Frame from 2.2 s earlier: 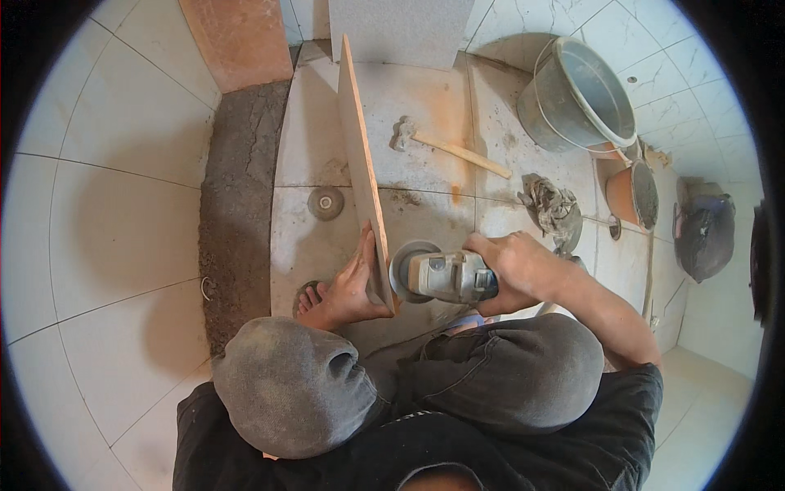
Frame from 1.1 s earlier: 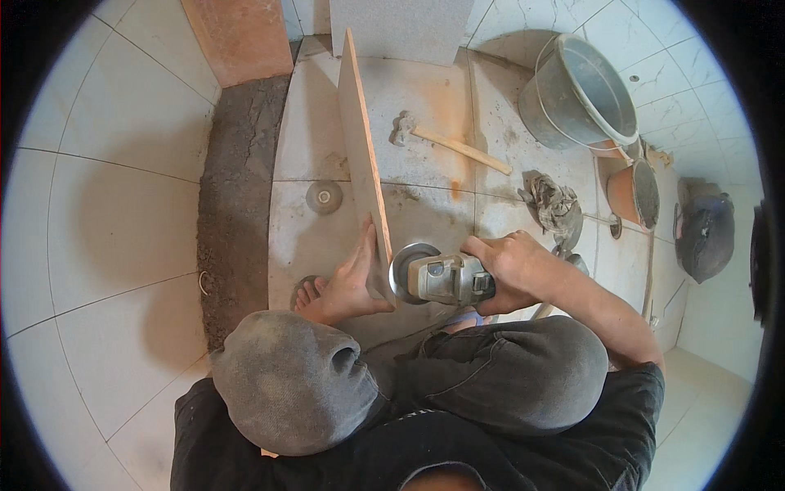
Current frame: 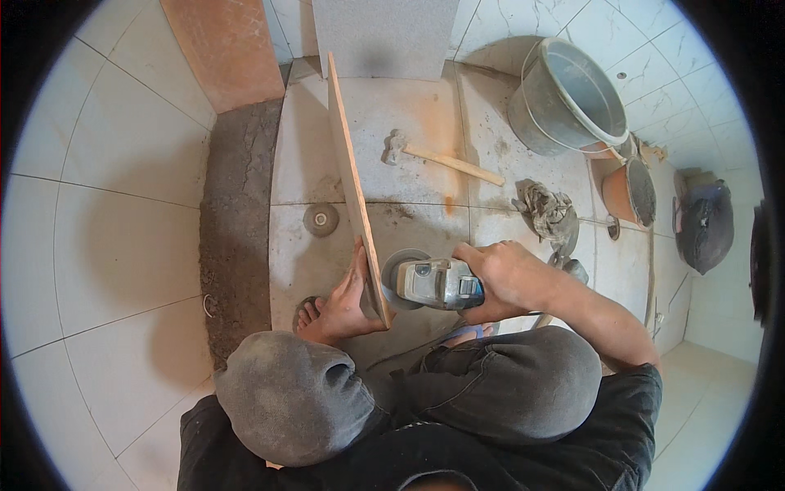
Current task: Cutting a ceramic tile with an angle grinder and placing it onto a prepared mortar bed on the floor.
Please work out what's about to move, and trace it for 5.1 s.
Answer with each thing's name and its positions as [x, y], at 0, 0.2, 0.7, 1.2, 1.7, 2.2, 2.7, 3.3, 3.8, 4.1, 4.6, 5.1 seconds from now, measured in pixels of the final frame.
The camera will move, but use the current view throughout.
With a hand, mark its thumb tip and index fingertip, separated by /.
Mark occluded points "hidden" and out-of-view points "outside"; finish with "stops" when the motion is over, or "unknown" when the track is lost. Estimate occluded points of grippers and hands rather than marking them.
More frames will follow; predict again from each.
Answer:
blue and grey angle grinder: [448, 284] [448, 280] [445, 271] [447, 277] [444, 270] [441, 246] [443, 271] [445, 253] [440, 253] [445, 247] [441, 271] [430, 218]
silver perforated grinding disc with blue centre: [406, 279] [406, 275] [406, 266] [404, 270] [401, 266] [398, 238] [400, 265] [400, 246] [396, 248] [401, 242] [397, 267] [384, 217]
right hand: [473, 308]/[471, 265] [472, 305]/[469, 261] [471, 296]/[467, 254] [470, 302]/[465, 256] [468, 294]/[464, 251] [459, 274]/[464, 231] [466, 295]/[463, 251] [464, 281]/[467, 240] [459, 281]/[456, 238] [463, 276]/[462, 233] [462, 297]/[454, 251] [448, 249]/[444, 207]

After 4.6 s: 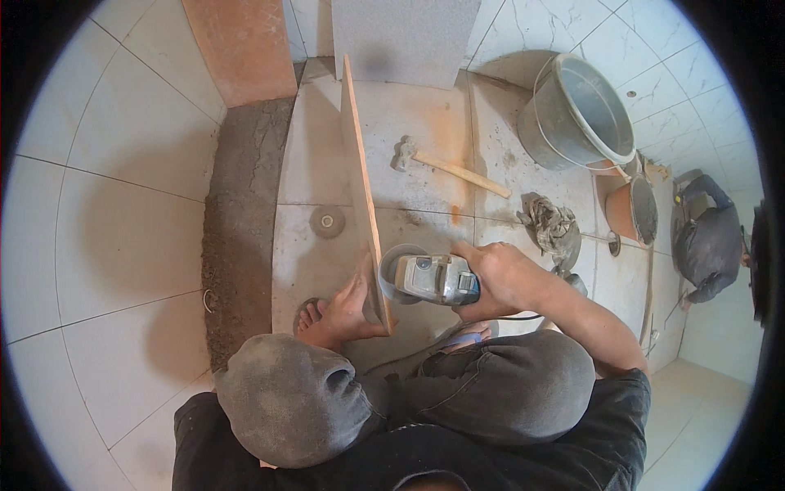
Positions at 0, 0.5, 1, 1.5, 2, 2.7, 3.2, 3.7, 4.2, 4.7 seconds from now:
light grey rectangular cut tile: [363, 196] [363, 196] [361, 194] [372, 182] [411, 180] [411, 188] [403, 186] [400, 183] [411, 186] [411, 186]
blue and grey angle grinder: [446, 280] [439, 227] [437, 222] [475, 188] [549, 246] [532, 262] [520, 252] [503, 253] [476, 238] [468, 236]
silver perforated grinding disc with blue centre: [404, 274] [393, 223] [390, 218] [435, 160] [534, 202] [528, 215] [512, 202] [494, 201] [465, 182] [465, 180]
left hand: [395, 329]/[365, 254] [393, 322]/[364, 248] [393, 327]/[365, 250] [399, 316]/[404, 269] [434, 314]/[456, 279] [439, 299]/[458, 271] [433, 301]/[451, 272] [432, 299]/[447, 272] [473, 301]/[473, 294] [461, 302]/[460, 284]
right hand: [466, 306]/[461, 261] [455, 258]/[452, 217] [449, 254]/[452, 213] [465, 207]/[475, 183] [535, 243]/[547, 238] [559, 248]/[533, 249] [521, 255]/[517, 242] [522, 234]/[501, 236] [500, 225]/[477, 216] [489, 228]/[474, 219]

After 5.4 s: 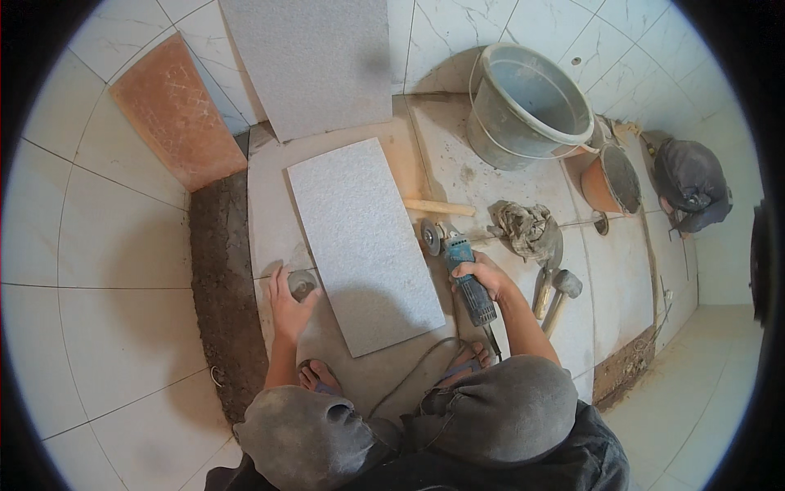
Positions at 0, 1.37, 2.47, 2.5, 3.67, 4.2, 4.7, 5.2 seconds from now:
blue and grey angle grinder: [465, 269] [463, 273] [464, 273] [463, 274] [387, 320] [359, 323] [359, 344] [351, 344]
silver perforated grinding disc with blue centre: [429, 237] [423, 237] [424, 237] [423, 237] [342, 278] [334, 270] [328, 284] [322, 297]
left hand: [315, 291]/[289, 267] [360, 333]/[335, 284] [360, 332]/[335, 283] [360, 332]/[335, 282] [338, 278]/[378, 275] [306, 287]/[347, 278] [314, 310]/[351, 301] [308, 312]/[344, 302]
right hand: [456, 272]/[452, 264] [451, 276]/[447, 259] [451, 274]/[445, 260] [451, 274]/[446, 259] [382, 277]/[362, 312] [322, 282]/[341, 255] [317, 296]/[325, 272] [311, 280]/[307, 282]

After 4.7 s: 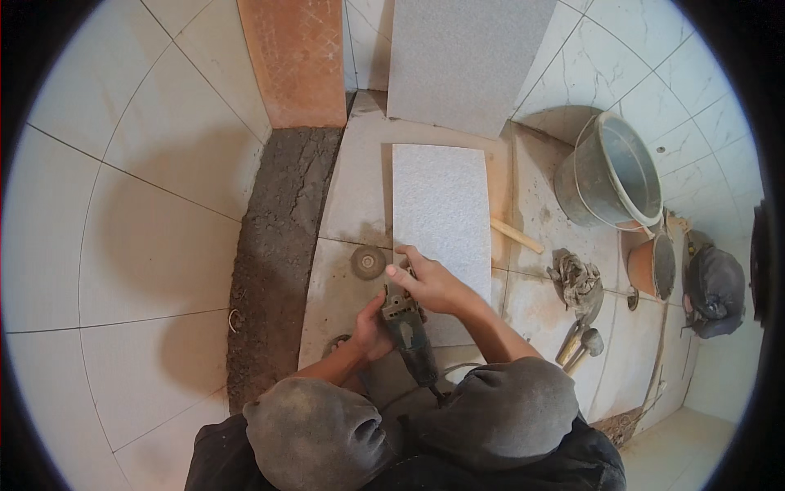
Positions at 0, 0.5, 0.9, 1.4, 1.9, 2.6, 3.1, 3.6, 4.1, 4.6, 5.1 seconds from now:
blue and grey angle grinder: [410, 335] [404, 333] [393, 334] [374, 332] [366, 339] [364, 342] [364, 344] [366, 344] [351, 349] [357, 357] [363, 353]
silver perforated grinding disc with blue centre: [412, 268] [401, 279] [385, 277] [363, 274] [361, 291] [356, 291] [358, 295] [350, 288] stops
grey cutting disc: [368, 263] [368, 263] [368, 263] [368, 263] [368, 263] [368, 263] [368, 263] [368, 263] [372, 257] [375, 237] [375, 237]
small metal flange washer: hidden hidden hidden hidden hidden hidden hidden hidden [383, 280] [370, 273] [358, 283]
left hand: [377, 288]/[414, 291] [370, 288]/[406, 290] [351, 304]/[394, 292] [333, 292]/[374, 294] [329, 306]/[363, 304] [328, 309]/[360, 306] [328, 310]/[360, 310] [345, 310]/[349, 310] [308, 319]/[345, 313] [328, 319]/[360, 329] [338, 316]/[373, 330]
right hand: [389, 275]/[397, 255] [393, 258]/[382, 259] [409, 326]/[374, 307] [382, 265]/[377, 256] [363, 281]/[366, 277] [369, 295]/[362, 290] [362, 296]/[364, 296] [377, 272]/[376, 246] [383, 261]/[384, 243] [379, 281]/[378, 271] [362, 283]/[370, 281]

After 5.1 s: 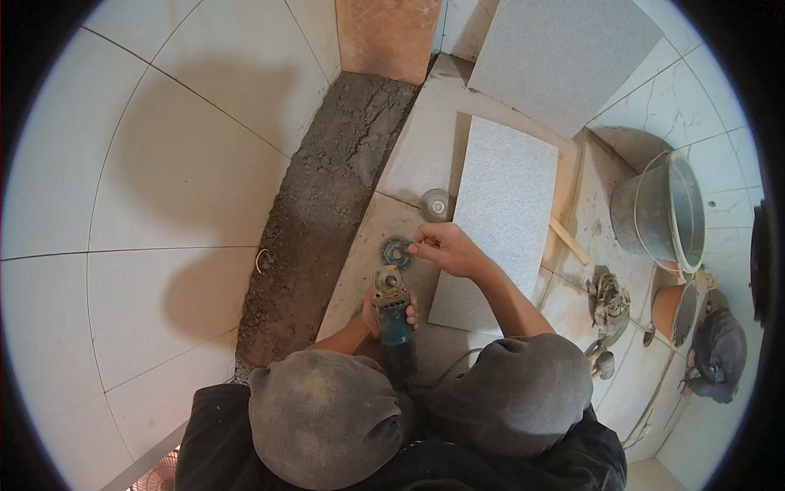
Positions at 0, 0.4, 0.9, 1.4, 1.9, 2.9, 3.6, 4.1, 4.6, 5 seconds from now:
grey cutting disc: [437, 205] [437, 205] [437, 205] [435, 207] [409, 227] [387, 279] stops
small metal flange washer: [408, 249] [391, 281] [392, 282] [387, 283] [391, 281] hidden hidden hidden hidden hidden
round metal lock nut: hidden hidden hidden hidden hidden hidden [427, 252] [388, 279] stops
right hand: [413, 250]/[420, 249] [400, 283]/[406, 281] [405, 284]/[401, 271] [435, 230]/[446, 205] [412, 252]/[420, 214] [408, 299]/[376, 260] [433, 257]/[417, 229] [398, 289]/[394, 284] [403, 298]/[393, 283] [403, 296]/[387, 278]

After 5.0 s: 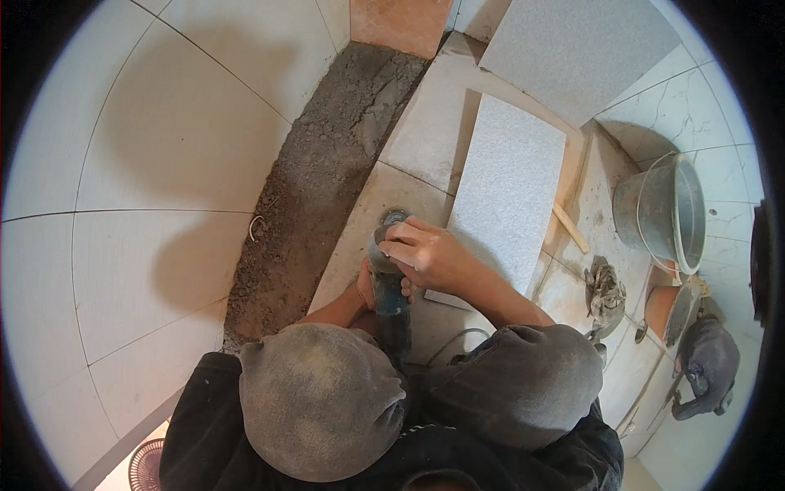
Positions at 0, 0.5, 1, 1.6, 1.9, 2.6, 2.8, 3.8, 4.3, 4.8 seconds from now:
blue and grey angle grinder: [390, 297] [389, 297] [389, 295] [390, 296] [389, 295] [389, 298] [388, 296] [387, 297] [390, 297] [371, 281]
left hand: [375, 243]/[407, 263] [370, 242]/[408, 264] [370, 239]/[407, 263] [369, 240]/[402, 267] [373, 239]/[401, 266] [370, 235]/[406, 264] [372, 237]/[406, 264] [371, 240]/[409, 261] [377, 240]/[411, 261] [356, 240]/[389, 251]
right hand: [402, 268]/[387, 248] [399, 263]/[385, 246] [397, 258]/[382, 231] [400, 273]/[382, 224] [400, 272]/[373, 230] [403, 257]/[390, 245] [399, 259]/[396, 246] [398, 259]/[404, 246] [404, 259]/[400, 238] [382, 257]/[382, 237]

